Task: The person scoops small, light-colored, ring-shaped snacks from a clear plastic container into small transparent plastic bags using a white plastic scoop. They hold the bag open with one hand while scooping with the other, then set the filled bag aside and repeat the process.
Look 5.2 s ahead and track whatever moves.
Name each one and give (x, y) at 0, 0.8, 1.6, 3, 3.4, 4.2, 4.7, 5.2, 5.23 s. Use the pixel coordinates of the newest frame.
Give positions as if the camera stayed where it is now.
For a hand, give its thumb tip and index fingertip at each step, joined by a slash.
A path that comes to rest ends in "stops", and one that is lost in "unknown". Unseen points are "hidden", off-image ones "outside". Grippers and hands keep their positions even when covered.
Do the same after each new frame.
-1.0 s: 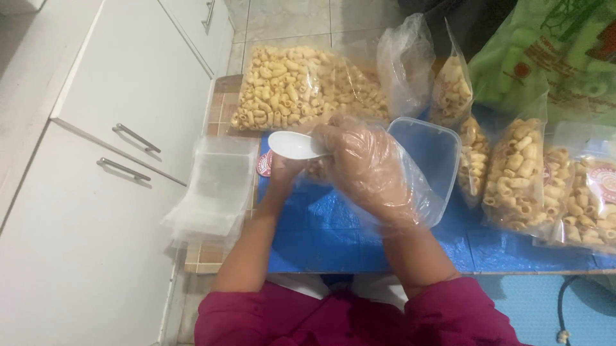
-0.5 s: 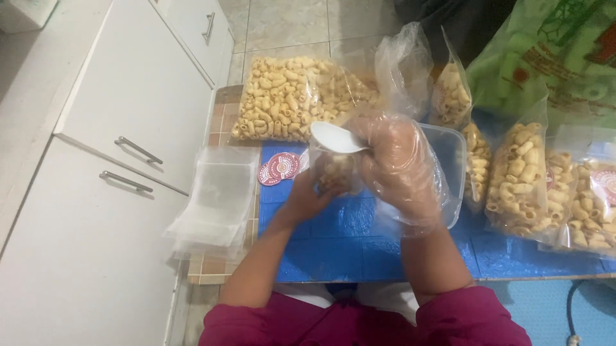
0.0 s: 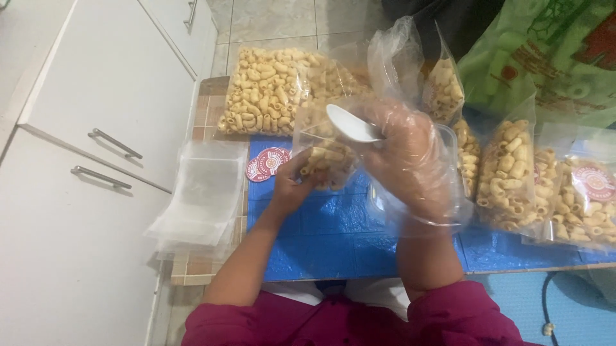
white plastic scoop: (355, 125) (322, 153) (385, 105) (411, 103) (432, 93) (429, 98) (450, 96) (452, 99) (455, 98)
small clear bag partly filled with snacks: (325, 146) (314, 167) (328, 125) (334, 114) (344, 113) (343, 118) (351, 118) stops
left hand: (329, 174)/(325, 148) (331, 180)/(309, 149) (323, 174)/(287, 121) (301, 151)/(300, 139) (304, 151)/(303, 149) (302, 154)/(301, 137) (301, 152)/(314, 144) (310, 162)/(314, 150) (309, 162)/(315, 152)
right hand: (342, 130)/(346, 111) (335, 145)/(338, 145) (379, 116)/(361, 124) (397, 115)/(378, 111) (404, 102)/(394, 97) (406, 100)/(393, 107) (423, 102)/(411, 121) (421, 101)/(409, 115) (425, 102)/(412, 115)

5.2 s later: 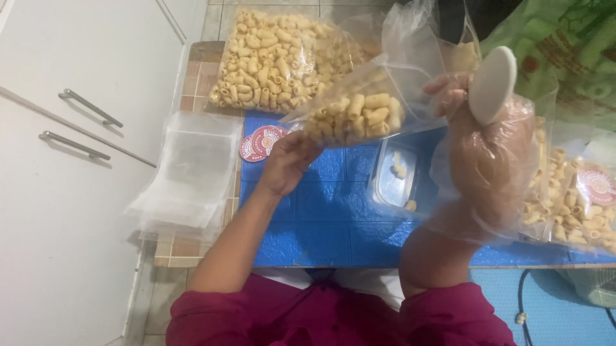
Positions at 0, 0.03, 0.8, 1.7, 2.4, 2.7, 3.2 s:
white plastic scoop: (492, 88) (496, 88) (516, 117) (469, 126) (463, 128) (475, 121) (433, 113)
small clear bag partly filled with snacks: (368, 104) (368, 104) (370, 116) (361, 123) (351, 106) (351, 107) (343, 106)
left hand: (311, 146)/(317, 134) (311, 146)/(317, 135) (295, 137)/(312, 118) (301, 135)/(301, 137) (294, 126)/(301, 122) (284, 120)/(300, 114) (305, 136)/(294, 108)
right hand: (453, 89)/(437, 104) (458, 90)/(441, 104) (465, 107)/(449, 111) (434, 148)/(416, 116) (423, 124)/(413, 125) (431, 113)/(420, 118) (397, 106)/(395, 121)

